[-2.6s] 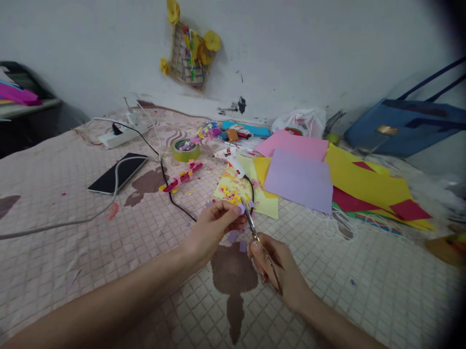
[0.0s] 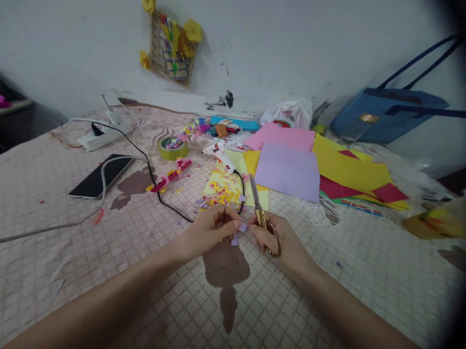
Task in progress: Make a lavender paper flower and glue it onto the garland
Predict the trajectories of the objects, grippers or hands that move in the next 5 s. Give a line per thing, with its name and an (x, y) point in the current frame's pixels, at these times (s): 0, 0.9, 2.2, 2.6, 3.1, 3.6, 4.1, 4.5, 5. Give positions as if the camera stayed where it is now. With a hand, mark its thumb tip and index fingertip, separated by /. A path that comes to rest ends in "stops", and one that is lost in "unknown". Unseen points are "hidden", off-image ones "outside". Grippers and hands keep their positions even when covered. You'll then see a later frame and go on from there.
gold-handled scissors: (259, 213) (255, 215) (249, 231) (249, 232) stops
small lavender paper piece: (243, 227) (236, 215) (229, 202) stops
left hand: (245, 224)/(242, 227) (238, 215)/(234, 221) (229, 203)/(229, 207) stops
right hand: (248, 227)/(249, 232) (250, 221)/(248, 238) (243, 235)/(257, 254) (242, 237)/(257, 254) (242, 238)/(257, 255) (240, 241)/(256, 255) (242, 240)/(250, 255) stops

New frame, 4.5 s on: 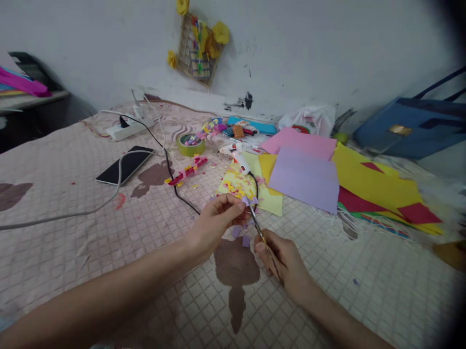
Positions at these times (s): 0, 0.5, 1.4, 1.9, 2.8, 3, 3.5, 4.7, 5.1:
right hand: (256, 241)/(259, 257) (255, 242)/(259, 257) (254, 248)/(254, 261) (252, 248)/(254, 261) (254, 247)/(256, 261) (254, 248)/(258, 263) (254, 245)/(260, 262) (262, 244)/(265, 263) (261, 244)/(267, 264)

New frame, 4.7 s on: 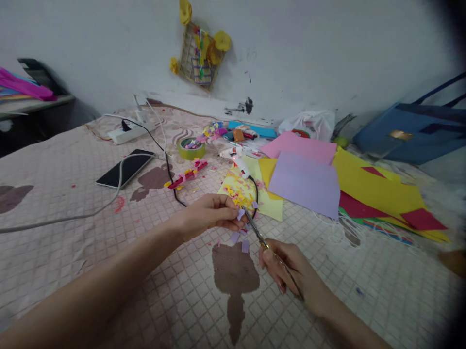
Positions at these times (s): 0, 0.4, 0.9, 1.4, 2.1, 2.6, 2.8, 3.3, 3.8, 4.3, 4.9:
gold-handled scissors: (264, 245) (265, 246) (273, 226) (275, 224) (280, 221) (277, 223) (277, 224) (268, 236) (261, 240) stops
small lavender paper piece: (240, 213) (241, 214) (254, 224) (258, 230) (256, 228) (257, 233) (256, 233) (251, 216) (246, 209) stops
left hand: (245, 214)/(241, 217) (244, 215)/(240, 217) (256, 225)/(250, 227) (260, 232)/(256, 235) (258, 227)/(252, 232) (261, 235)/(255, 240) (263, 242)/(256, 239) (252, 216)/(247, 219) (247, 209)/(242, 215) stops
right hand: (262, 250)/(265, 270) (260, 250)/(267, 271) (262, 237)/(261, 250) (261, 237)/(261, 244) (266, 232)/(264, 241) (263, 235)/(263, 244) (262, 235)/(263, 244) (266, 238)/(264, 260) (255, 247)/(262, 266) (254, 246)/(256, 265) (257, 243)/(257, 263)

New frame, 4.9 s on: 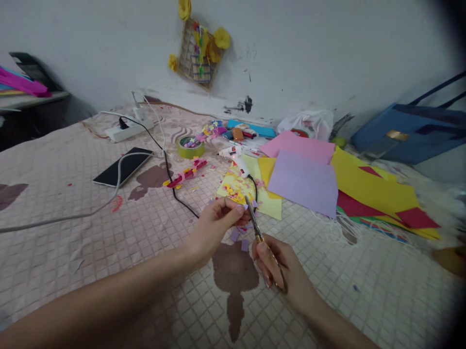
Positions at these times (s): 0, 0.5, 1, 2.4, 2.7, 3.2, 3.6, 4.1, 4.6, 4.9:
gold-handled scissors: (260, 238) (265, 240) (267, 240) (278, 224) (277, 224) (271, 231) (276, 225) (268, 240) (269, 245) (270, 244)
small lavender paper piece: (245, 207) (247, 208) (247, 209) (257, 232) (257, 232) (255, 244) (260, 240) (248, 221) stops
left hand: (246, 208)/(243, 213) (249, 209)/(243, 213) (248, 210)/(243, 214) (262, 240)/(256, 241) (262, 235)/(255, 239) (257, 249)/(253, 250) (262, 240)/(254, 244) (251, 220)/(247, 223) stops
right hand: (257, 242)/(257, 261) (263, 244)/(263, 264) (263, 244)/(268, 265) (263, 237)/(262, 244) (262, 238)/(262, 244) (258, 244)/(259, 249) (260, 239)/(262, 245) (265, 243)/(264, 263) (266, 249)/(271, 269) (265, 248)/(272, 268)

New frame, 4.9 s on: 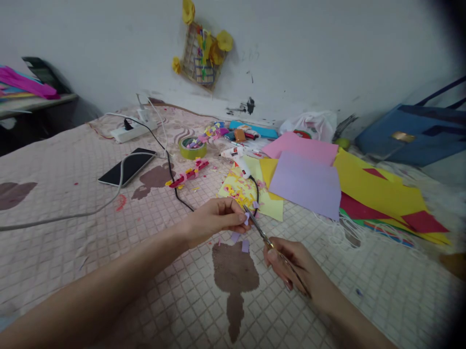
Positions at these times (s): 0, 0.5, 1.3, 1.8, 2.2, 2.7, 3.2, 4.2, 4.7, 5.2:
gold-handled scissors: (270, 245) (270, 240) (294, 221) (304, 213) (288, 218) (284, 218) (277, 221) (273, 224) stops
small lavender paper piece: (245, 246) (245, 246) (245, 246) (245, 246) (246, 248) (245, 246) (246, 247) (259, 241) (261, 243) (255, 244)
left hand: (250, 219)/(245, 222) (245, 212)/(238, 214) (210, 189)/(212, 183) (221, 187)/(218, 191) (251, 260)/(252, 248) (248, 254)/(246, 247) (250, 259)/(245, 245) (261, 244)/(264, 240) (264, 244)/(257, 239) (261, 238)/(253, 243)
right hand: (266, 249)/(273, 269) (266, 243)/(271, 264) (296, 223)/(284, 234) (300, 218)/(288, 226) (282, 222)/(285, 238) (278, 222)/(284, 240) (268, 225)/(274, 241) (264, 239)/(272, 253) (264, 234)/(273, 257) (261, 236)/(266, 253)

